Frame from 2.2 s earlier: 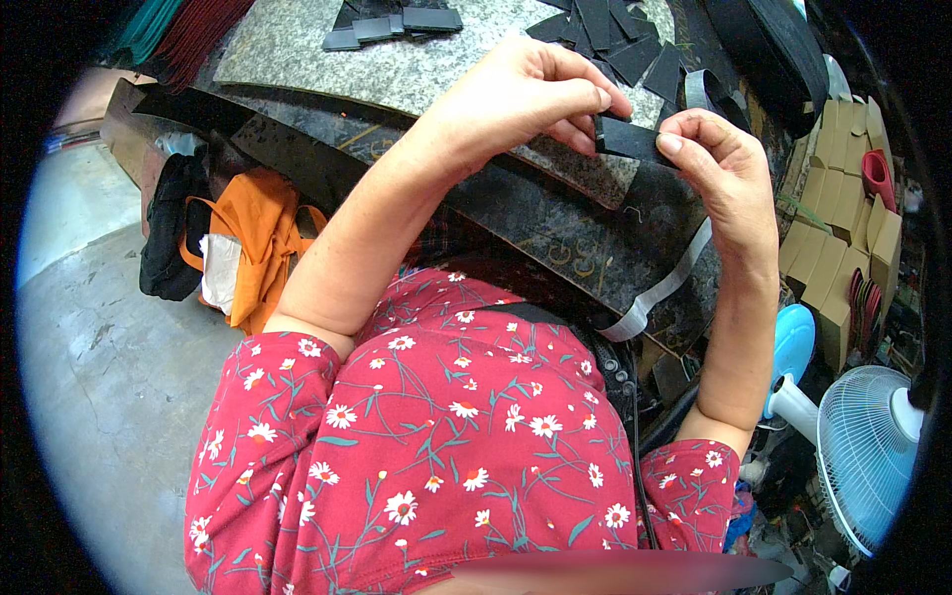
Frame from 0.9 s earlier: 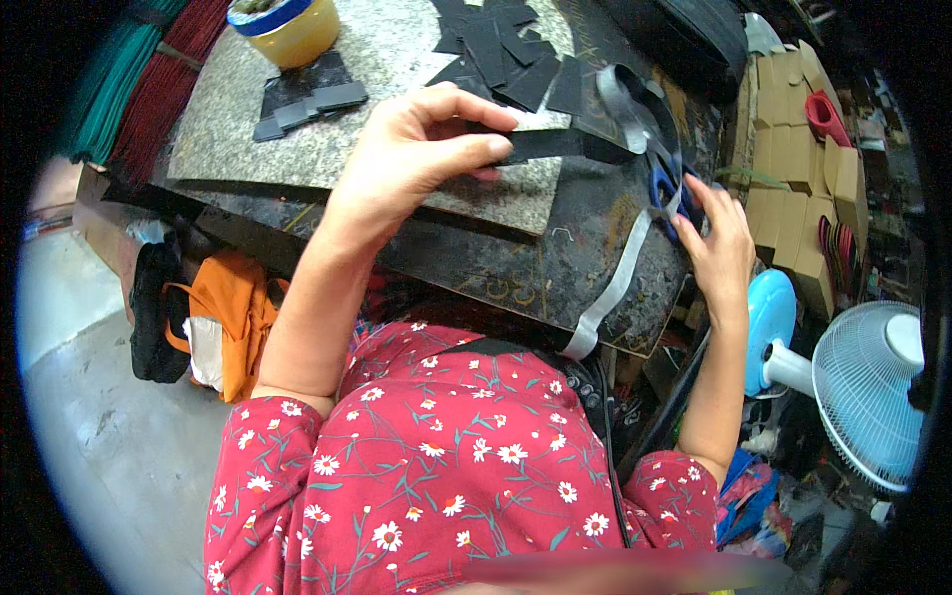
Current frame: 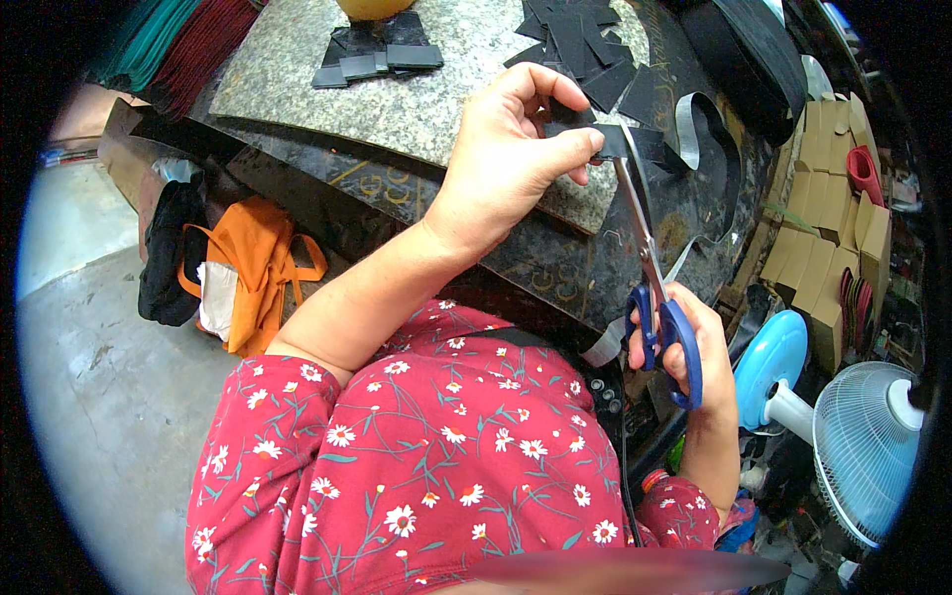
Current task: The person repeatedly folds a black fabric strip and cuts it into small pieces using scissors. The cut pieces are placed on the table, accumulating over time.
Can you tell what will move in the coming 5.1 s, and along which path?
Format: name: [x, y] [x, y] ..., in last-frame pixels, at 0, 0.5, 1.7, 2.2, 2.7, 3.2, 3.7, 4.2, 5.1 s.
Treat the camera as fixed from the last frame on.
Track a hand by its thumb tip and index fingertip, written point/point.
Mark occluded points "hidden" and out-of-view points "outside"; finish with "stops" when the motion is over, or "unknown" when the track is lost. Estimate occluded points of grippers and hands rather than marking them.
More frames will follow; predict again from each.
blue-handled scissors: [653, 275] [643, 278] [735, 167] hidden hidden hidden hidden hidden [735, 171]
small black tapered piece: [573, 119] [561, 119] [411, 53] stops
small black tapered piece: hidden hidden [576, 113] [590, 148] [590, 147] [594, 150] [595, 166] [592, 154] [545, 114]
left hand: [601, 140]/[583, 99] [573, 126]/[551, 85] [568, 93]/[574, 67] [583, 127]/[612, 121] [574, 127]/[606, 125] [576, 130]/[612, 126] [595, 135]/[612, 132] [600, 129]/[613, 126] [569, 125]/[580, 107]
right hand: [648, 351]/[638, 313] [649, 336]/[648, 319] [640, 199]/[647, 182] [640, 167]/[637, 155] [637, 160]/[631, 152] [631, 161]/[625, 153] [631, 162]/[626, 157] [631, 160]/[625, 152] [746, 202]/[761, 193]

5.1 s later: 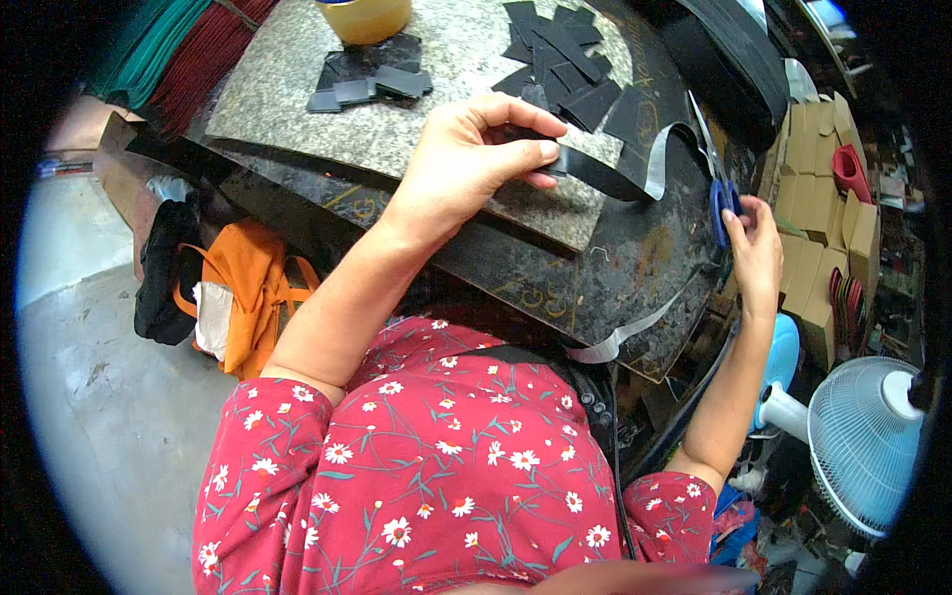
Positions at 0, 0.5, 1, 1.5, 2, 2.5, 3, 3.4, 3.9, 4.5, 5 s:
blue-handled scissors: [718, 181] [702, 259] [629, 275] [623, 276] [739, 235] [733, 184] [729, 213] stops
long black fabric strip: [660, 149] [646, 143] [640, 156] [638, 154] [653, 149] [653, 149] [653, 149] [655, 139] [600, 184] [583, 186] [589, 188]
small black tapered piece: [528, 137] [527, 120] [530, 131] [534, 133] [374, 67] [362, 78] stops
small black tapered piece: hidden hidden hidden hidden hidden hidden [562, 88] [546, 128] [553, 154] [561, 161] [565, 155]
left hand: [552, 148]/[562, 129] [554, 130]/[552, 106] [565, 138]/[548, 111] [569, 146]/[549, 116] [394, 59]/[382, 42] [570, 57]/[581, 49] [538, 90]/[549, 59] [530, 135]/[560, 102] [543, 141]/[578, 123] [560, 146]/[588, 132] [580, 174]/[592, 136]
right hand: [729, 212]/[745, 201] [696, 333]/[691, 292] [659, 359]/[620, 325] [623, 343]/[621, 324] [726, 261]/[723, 264] [731, 198]/[747, 203] [718, 184]/[723, 169] [597, 188]/[606, 174] [631, 178]/[632, 179] [609, 175]/[610, 175] [606, 178]/[608, 176]

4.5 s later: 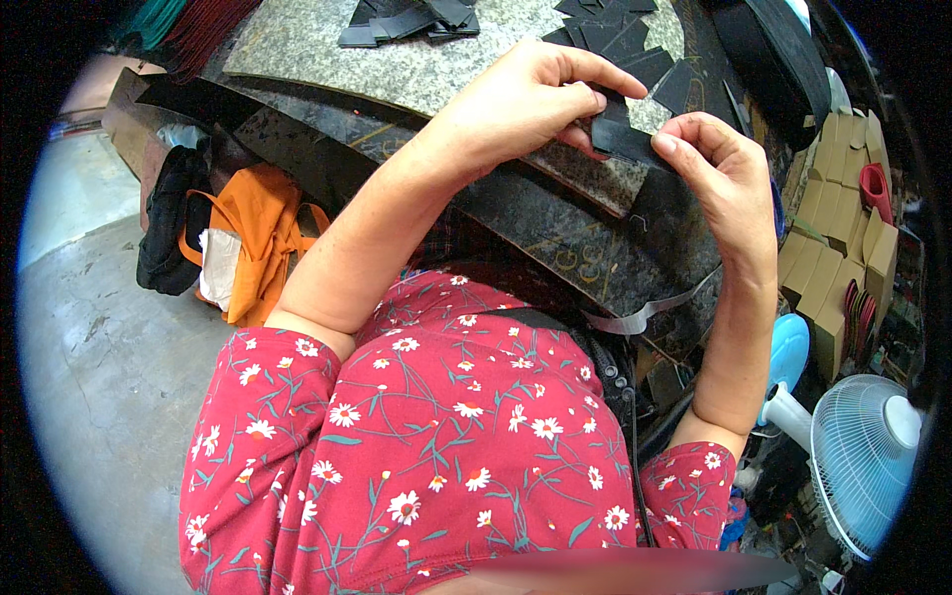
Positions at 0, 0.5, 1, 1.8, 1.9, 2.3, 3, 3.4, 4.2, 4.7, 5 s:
blue-handled scissors: [776, 201] [776, 201] [776, 201] [758, 179] [757, 187] [706, 271] [641, 253] [619, 253] [759, 162] stops
long black fabric strip: [637, 144] [643, 148] [707, 121] [703, 113] [698, 111] [699, 108] [692, 113] [690, 107] [708, 104] [698, 144] [681, 137]
small black tapered piece: [610, 119] [615, 113] [616, 112] [555, 135] [555, 138] [560, 122] [598, 162] [593, 168] [436, 23] stops
small black tapered piece: [672, 86] [672, 86] [672, 86] [672, 86] [672, 86] [672, 86] [672, 86] [672, 86] [672, 86] [672, 86] [692, 107]
left hand: [611, 103]/[638, 95] [631, 134]/[643, 99] [622, 150]/[640, 80] [544, 125]/[568, 85] [549, 114]/[557, 70] [557, 117]/[561, 88] [607, 143]/[585, 93] [600, 148]/[587, 101] [578, 95]/[590, 76] [550, 150]/[567, 135] [546, 158]/[567, 141]
right hand: [657, 140]/[656, 142] [653, 143]/[654, 143] [631, 161]/[637, 157] [765, 221]/[777, 207] [764, 223]/[774, 209] [715, 338]/[696, 303] [628, 317]/[627, 297] [623, 301]/[617, 303] [760, 181]/[775, 186] [706, 97]/[712, 64] [717, 98]/[716, 75]

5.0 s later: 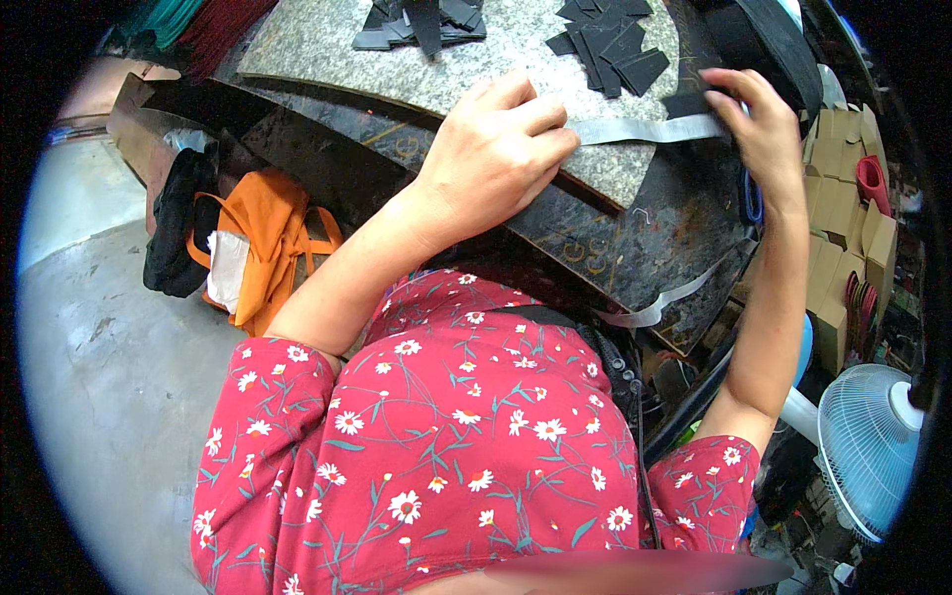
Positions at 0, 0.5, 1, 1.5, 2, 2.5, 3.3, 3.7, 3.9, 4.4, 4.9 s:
blue-handled scissors: [751, 193] [751, 193] [751, 193] [751, 193] [751, 193] [751, 193] [751, 193] [753, 160] stops
long black fabric strip: [677, 129] [689, 118] [692, 121] [697, 122] [693, 119] [698, 125] [699, 121] [714, 123] [696, 115] [692, 124] [697, 128]
small black tapered piece: [687, 104] [629, 171] [602, 171] [604, 171] [600, 170] [608, 172] [605, 188] [599, 169] [584, 164] [604, 192] [642, 195]
left hand: [549, 155]/[570, 139] [557, 163]/[584, 118] [570, 164]/[593, 107] [577, 163]/[603, 104] [571, 164]/[595, 108] [578, 169]/[605, 115] [579, 188]/[604, 170] [574, 162]/[583, 116] [573, 155]/[576, 118] [602, 172]/[606, 127] [612, 172]/[650, 127]
right hand: [711, 95]/[710, 73] [633, 202]/[637, 177] [622, 185]/[628, 165] [625, 185]/[627, 169] [620, 188]/[621, 167] [630, 191]/[625, 170] [722, 199]/[725, 202] [764, 190]/[774, 182] [748, 187]/[767, 176] [626, 216]/[635, 190] [654, 187]/[646, 177]

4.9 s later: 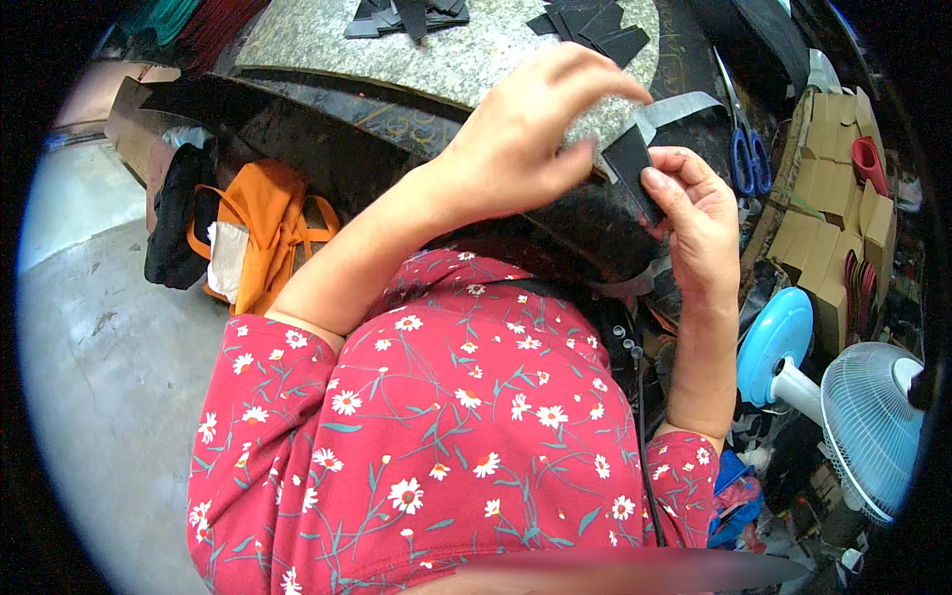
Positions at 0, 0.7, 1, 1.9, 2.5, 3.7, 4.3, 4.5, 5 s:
blue-handled scissors: [744, 131] [744, 131] [744, 131] [744, 131] [744, 131] [770, 159] [651, 214] [645, 211] [764, 176]
long black fabric strip: [687, 104] [588, 125] [575, 128] [579, 127] [579, 132] [666, 101] [679, 111] [681, 117] [688, 111]
small black tapered piece: [634, 170] [561, 89] [538, 92] [545, 111] [552, 119] [507, 65] [525, 64] [528, 62] [457, 0]
left hand: [602, 148]/[638, 102] [558, 86]/[568, 45] [544, 81]/[562, 52] [543, 89]/[581, 86] [558, 95]/[585, 86] [539, 95]/[542, 27] [571, 83]/[549, 22] [574, 90]/[553, 23] [466, 11]/outside
right hand: [646, 164]/[638, 155] [601, 125]/[611, 106] [586, 133]/[597, 118] [594, 120]/[590, 116] [592, 127]/[592, 122] [767, 169]/[770, 165] [662, 295]/[656, 254] [665, 281]/[654, 253] [752, 205]/[758, 200]

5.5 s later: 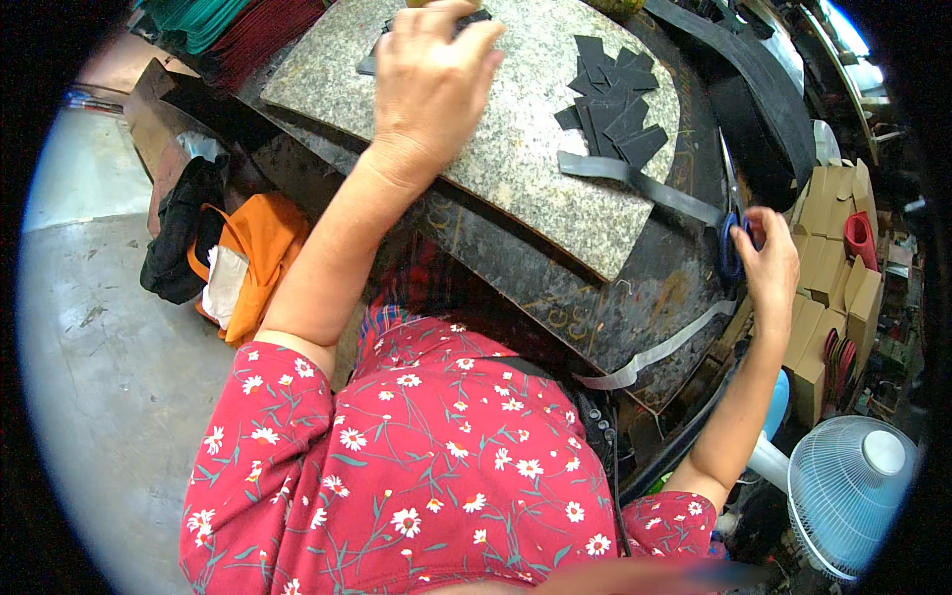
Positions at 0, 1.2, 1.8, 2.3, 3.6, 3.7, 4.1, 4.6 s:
long black fabric strip: [669, 198] [681, 193] [618, 214] stops
small black tapered piece: hidden [597, 173] [599, 200] [599, 204] [600, 203] [598, 202] [599, 203] [575, 187]
left hand: [482, 56]/[491, 34] [577, 162]/[591, 140] [592, 193]/[615, 185] [579, 190]/[617, 188] [587, 180]/[615, 185] [586, 181]/[614, 188] [593, 186]/[616, 183] [588, 209]/[597, 182]
right hand: [735, 228]/[749, 218] [687, 194]/[680, 189] [625, 211]/[625, 181] [622, 211]/[632, 194] [631, 210]/[629, 209] [629, 210]/[628, 212] [629, 212]/[628, 214] [653, 223]/[676, 199]

